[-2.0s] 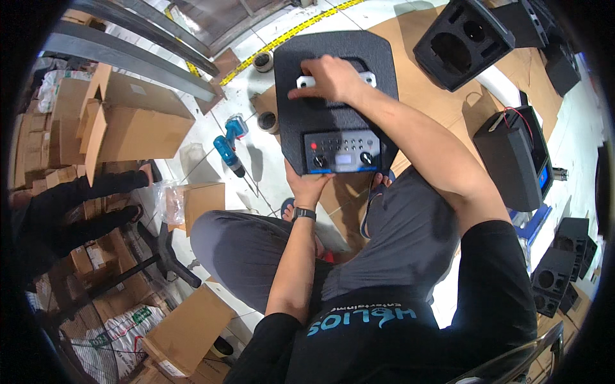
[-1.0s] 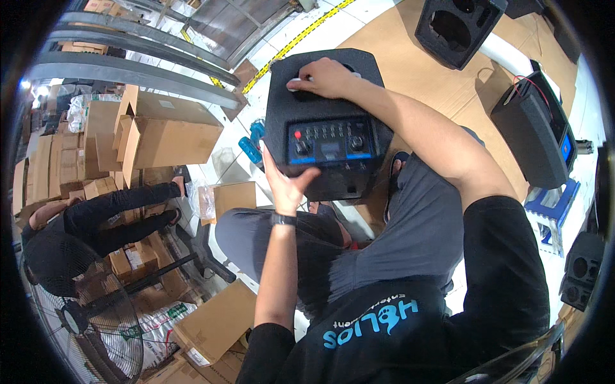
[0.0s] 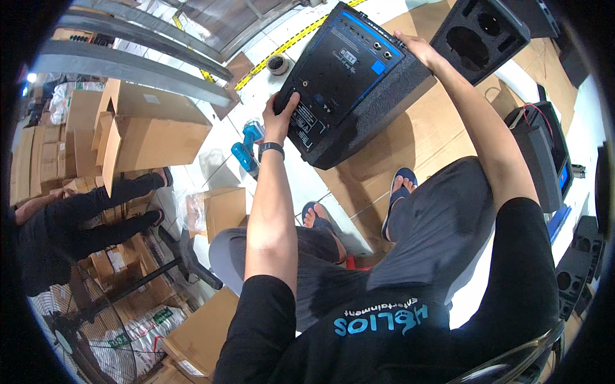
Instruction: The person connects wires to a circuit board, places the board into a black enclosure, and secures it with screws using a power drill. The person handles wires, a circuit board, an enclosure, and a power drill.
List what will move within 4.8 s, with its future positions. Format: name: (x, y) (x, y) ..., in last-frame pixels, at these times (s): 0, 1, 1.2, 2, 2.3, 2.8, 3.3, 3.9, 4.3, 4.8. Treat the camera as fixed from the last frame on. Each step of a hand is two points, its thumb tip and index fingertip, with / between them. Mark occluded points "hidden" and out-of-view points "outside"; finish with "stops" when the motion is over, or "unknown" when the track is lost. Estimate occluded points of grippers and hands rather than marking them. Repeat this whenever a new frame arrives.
black speaker with blue-trimmed control panel: (351, 86) (397, 109) (396, 104) (388, 101) stops
left hand: (295, 95)/(281, 95) (346, 77)/(330, 67) (345, 82)/(316, 72) outside unknown
right hand: (393, 31)/(392, 39) (477, 110)/(470, 113) (477, 133)/(470, 134) (533, 149)/(517, 131) (553, 188)/(539, 152) (510, 210)/(507, 189) (509, 188)/(498, 170) (546, 182)/(538, 158) (523, 183)/(518, 161) (529, 128)/(524, 114)

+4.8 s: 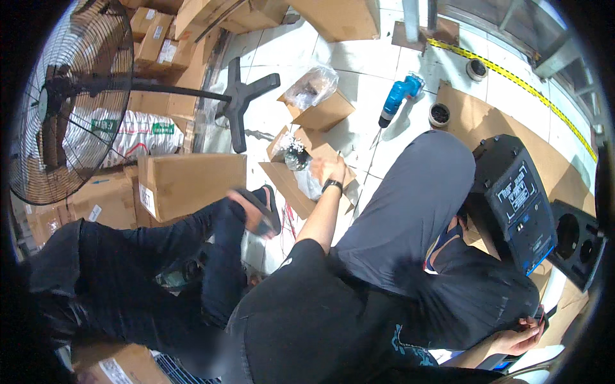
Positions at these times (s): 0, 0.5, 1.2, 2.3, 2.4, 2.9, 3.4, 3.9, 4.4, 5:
blue cordless drill: (398, 98) (398, 98) (398, 98) (398, 98) (398, 98) (410, 85) (414, 70) (585, 254) hidden hidden
open cardboard box of bagged parts: (306, 170) (323, 162) (345, 92) (357, 112) (359, 109) (359, 96) stops
small cardboard box with clear plastic bag: (317, 100) (317, 100) (367, 29) (400, 36) stops
left hand: (340, 158)/(319, 160) (355, 144)/(342, 146) (383, 94)/(373, 90) (374, 144)/(375, 139) (375, 139)/(376, 135) (416, 111)/(395, 92) (403, 91)/(398, 73) (564, 202)/(592, 212) (443, 89)/(435, 88) (439, 131)/(438, 126)
right hand: (538, 331)/(544, 321) (543, 313)/(547, 308) (530, 318)/(532, 319) (542, 303)/(545, 302) (542, 304)/(546, 303) (528, 308)/(529, 311) (531, 291)/(541, 292) (556, 238)/(588, 208) unknown

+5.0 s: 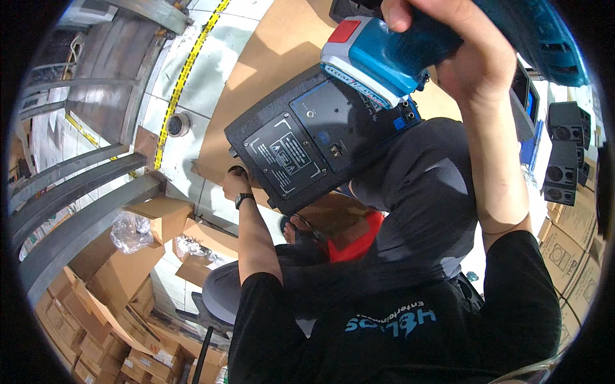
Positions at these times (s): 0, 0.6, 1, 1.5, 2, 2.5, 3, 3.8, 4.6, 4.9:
blue cordless drill: (471, 34) (480, 36) (373, 51) (477, 291) (484, 326) (489, 302) (532, 264) (468, 165) (404, 287) (453, 227)
small black screw: hidden hidden hidden (215, 361) outside outside (296, 244) (341, 154) hidden hidden
left hand: (243, 174)/(239, 172) (242, 170)/(239, 171) (220, 171)/(219, 176) (226, 364)/(214, 360) outside outside/(277, 383) (295, 253)/(294, 244) (336, 159)/(333, 154) outside/(465, 331) (529, 255)/(527, 244)
right hand: outside outside (335, 105)/(308, 74) (446, 304)/(424, 255) (461, 335)/(449, 297) (468, 309)/(459, 269) (513, 262)/(505, 244) (467, 196)/(446, 165) (407, 238)/(386, 200) (413, 217)/(423, 201)

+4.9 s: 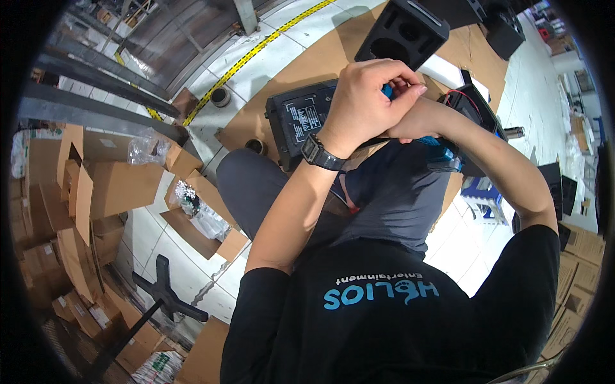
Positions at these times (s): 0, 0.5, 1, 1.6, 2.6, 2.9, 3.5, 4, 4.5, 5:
blue cordless drill: (388, 94) (379, 93) (373, 96) (374, 120) (377, 129) (373, 121) (372, 119) (374, 113) (413, 95) (426, 94)
small black screw: hidden hidden hidden hidden hidden hidden (312, 119) (323, 117) (324, 112) (328, 104)
left hand: (421, 90)/(416, 84) (412, 88)/(408, 82) (408, 89)/(402, 82) (246, 138)/(243, 141) (252, 146)/(249, 151) (239, 124)/(236, 126) (312, 121)/(311, 114) (321, 121)/(322, 113) (320, 113)/(322, 107) (321, 109)/(324, 104)
right hand: (378, 130)/(385, 128) (382, 132)/(381, 129) (379, 131)/(384, 132) (385, 135)/(360, 113) (382, 142)/(360, 113) (384, 137)/(360, 115) (385, 137)/(376, 119) (390, 133)/(359, 112) (424, 123)/(382, 86) (434, 125)/(406, 85)

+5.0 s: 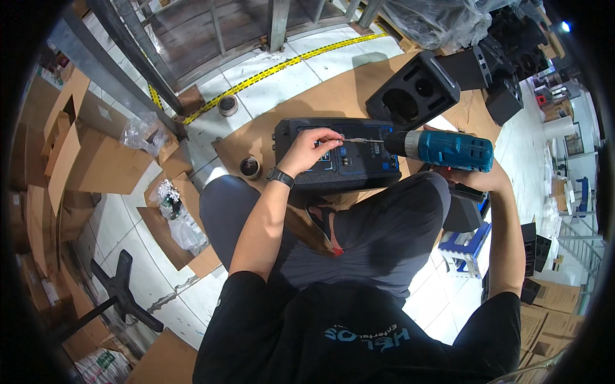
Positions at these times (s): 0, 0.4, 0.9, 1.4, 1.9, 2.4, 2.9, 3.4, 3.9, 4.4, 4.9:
blue cordless drill: (446, 151) (443, 142) (423, 109) (406, 99) (400, 96) (389, 88) (409, 106) (412, 105) (378, 83) (404, 104) (396, 99)
small black screw: (343, 140) (342, 137) (341, 123) (339, 123) (338, 119) hidden hidden hidden hidden hidden hidden
left hand: (336, 144)/(340, 139) (337, 141)/(341, 137) (337, 127)/(339, 121) (332, 128)/(337, 120) (334, 119)/(339, 111) (351, 101)/(362, 103) (422, 73)/(417, 70) (412, 66)/(406, 66) (350, 58)/(352, 50) (247, 175)/(246, 173) (252, 176)/(248, 172)
right hand: (447, 179)/(430, 139) (446, 167)/(423, 125) (429, 132)/(420, 119) (414, 123)/(404, 113) (407, 119)/(402, 111) (391, 118)/(388, 108) (393, 115)/(396, 114) (389, 111)/(395, 112) (390, 107)/(383, 98) (412, 124)/(399, 95) (401, 116)/(393, 105)

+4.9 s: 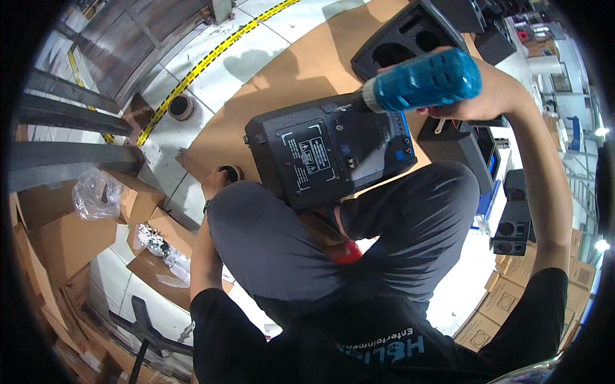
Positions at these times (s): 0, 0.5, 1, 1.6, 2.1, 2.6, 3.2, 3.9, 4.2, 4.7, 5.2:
blue cordless drill: (425, 83) (394, 85) (405, 94) (414, 81) (504, 156) (491, 169) (495, 186) (448, 139) (443, 129) (414, 117) (436, 110)
small black screw: hidden hidden hidden hidden (311, 124) (300, 128) (316, 128) (335, 144) (334, 140) hidden hidden
left hand: (233, 180)/(227, 175) (167, 182)/(164, 170) (274, 142)/(284, 132) (276, 132)/(284, 125) (285, 132)/(298, 124) (276, 138)/(287, 126) (299, 132)/(309, 123) (327, 160)/(333, 146) (327, 156)/(332, 141) (353, 133)/(350, 104) (476, 130)/(471, 115)
right hand: (435, 111)/(421, 91) (419, 114)/(413, 100) (425, 122)/(418, 100) (435, 118)/(418, 90) (497, 188)/(482, 128) (483, 200)/(466, 137) (488, 198)/(473, 153) (460, 171)/(451, 148) (457, 157)/(447, 136) (430, 162)/(418, 137) (425, 151)/(432, 143)

